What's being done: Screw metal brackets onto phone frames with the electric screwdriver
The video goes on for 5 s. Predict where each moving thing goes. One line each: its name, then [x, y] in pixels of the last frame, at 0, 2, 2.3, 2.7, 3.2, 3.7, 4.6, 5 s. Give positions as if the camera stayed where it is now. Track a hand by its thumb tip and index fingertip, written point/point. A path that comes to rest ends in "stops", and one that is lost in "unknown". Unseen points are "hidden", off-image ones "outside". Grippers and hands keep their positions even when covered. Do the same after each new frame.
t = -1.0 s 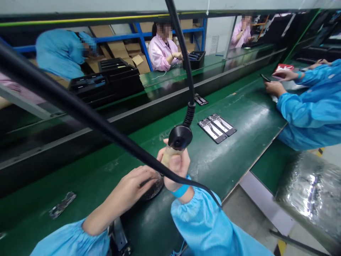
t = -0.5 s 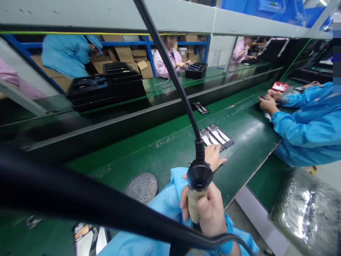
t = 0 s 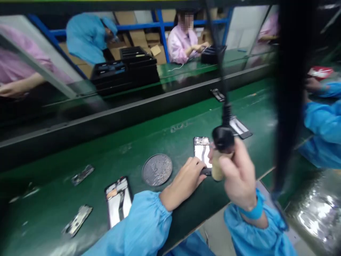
electric screwdriver with taped grip: [221, 151] [222, 158] [217, 154] [221, 157] [221, 157] [230, 159] [253, 160] [254, 160]
right hand: [220, 157]/[219, 137] [244, 164]/[213, 150] [229, 155]/[214, 143] [258, 167]/[215, 145] [254, 162]/[216, 147] [277, 171]/[223, 148] [279, 175]/[250, 145] [310, 186]/[247, 146]

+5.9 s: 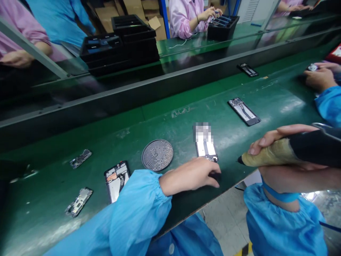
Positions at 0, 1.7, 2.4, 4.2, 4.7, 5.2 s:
electric screwdriver with taped grip: [290, 150] [296, 147] [290, 146] [290, 147] [285, 146] [305, 150]
phone frame with flex cable: [244, 111] [243, 139] stops
left hand: [218, 188]/[219, 179] [235, 159]/[239, 154] [236, 161]/[239, 154] [235, 160]/[242, 156] [236, 159]/[246, 154] [236, 162]/[241, 157]
right hand: outside/[284, 131] outside/[285, 138] outside/[282, 135] outside/[279, 137] outside/[274, 136] outside/[292, 137]

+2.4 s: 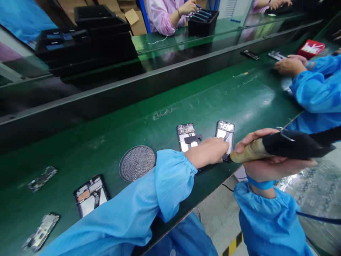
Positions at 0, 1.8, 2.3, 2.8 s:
electric screwdriver with taped grip: [264, 147] [264, 148] [260, 146] [277, 149]
right hand: [321, 157]/[256, 135] [332, 169]/[255, 137] [320, 165]/[250, 136] outside/[266, 137]

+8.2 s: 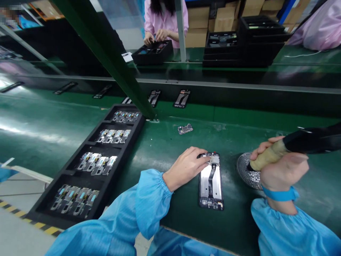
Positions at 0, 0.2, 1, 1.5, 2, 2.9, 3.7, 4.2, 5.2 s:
electric screwdriver with taped grip: [281, 148] [280, 147] [282, 147] [283, 146] [283, 146] [290, 151] stops
phone frame with flex cable: [211, 181] [211, 181] [211, 181] [211, 181] [211, 181] [211, 181] [211, 181] [211, 181] [219, 198]
silver metal bracket: [211, 159] [212, 159] [212, 159] [210, 159] [210, 159] [220, 172] stops
left hand: [207, 165]/[209, 160] [209, 161]/[211, 157] [211, 152]/[211, 154] [207, 164]/[209, 156] [208, 163]/[209, 156] [219, 177]/[224, 166] [218, 179]/[218, 162] [217, 178]/[217, 163] [218, 175]/[219, 157]
right hand: [304, 150]/[271, 144] [307, 150]/[272, 143] [306, 151]/[271, 142] [307, 150]/[272, 142] [307, 150]/[272, 141] [314, 158]/[275, 145] [314, 156]/[275, 145] [316, 158]/[275, 145] [319, 156]/[277, 145]

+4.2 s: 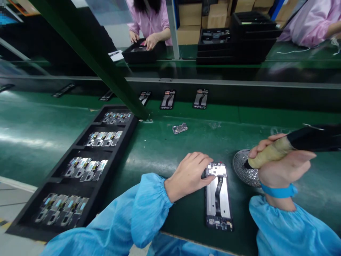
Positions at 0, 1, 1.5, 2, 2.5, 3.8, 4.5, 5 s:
electric screwdriver with taped grip: [285, 145] [284, 145] [284, 147] [287, 146] [274, 158] [309, 143] [296, 147] [324, 165]
silver metal bracket: [216, 170] [215, 169] [217, 179] [216, 172] stops
phone frame with flex cable: [201, 98] [201, 98] [201, 98] [201, 98] [201, 98] [225, 95] [158, 168] [154, 168]
left hand: [213, 177]/[213, 161] [214, 174]/[215, 155] [216, 180]/[220, 168] [214, 171]/[217, 164] [215, 172]/[213, 172] [231, 108]/[232, 101] [155, 189]/[166, 182] [209, 175]/[210, 173]
right hand: [312, 153]/[270, 141] [314, 151]/[273, 141] [326, 147]/[275, 143] [325, 152]/[275, 143] [312, 170]/[258, 148] [338, 153]/[294, 135] [318, 153]/[280, 143] [340, 170]/[287, 146]

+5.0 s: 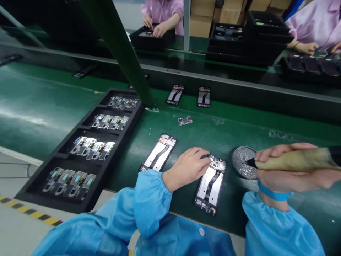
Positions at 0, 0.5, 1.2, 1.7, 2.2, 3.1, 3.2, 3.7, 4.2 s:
electric screwdriver with taped grip: [312, 159] [246, 145] [298, 155] [303, 148] [260, 158] [242, 159] [252, 154] [300, 154] [309, 152]
phone frame with flex cable: [210, 184] [210, 184] [211, 183] [219, 182] [215, 182] [213, 186] [216, 183] [248, 117] [266, 96]
silver metal bracket: [216, 164] [216, 164] [217, 163] [219, 161] [216, 160] [212, 160] [213, 161] [254, 109] [271, 91]
phone frame with flex cable: [204, 97] [204, 97] [204, 97] [204, 97] [204, 97] [204, 97] [204, 97] [204, 97] [233, 98]
left hand: [209, 165]/[210, 163] [209, 165]/[209, 164] [211, 166]/[212, 162] [216, 165]/[216, 159] [211, 163]/[212, 162] [217, 185]/[209, 182] [220, 213]/[216, 198] [238, 124]/[245, 124] [232, 111]/[235, 108]
right hand: [323, 163]/[284, 143] [255, 154]/[233, 139] [309, 165]/[272, 145] [318, 155]/[283, 143] [281, 168]/[248, 147] [249, 167]/[228, 151] [260, 164]/[239, 146] [322, 161]/[281, 146] [338, 165]/[287, 146]

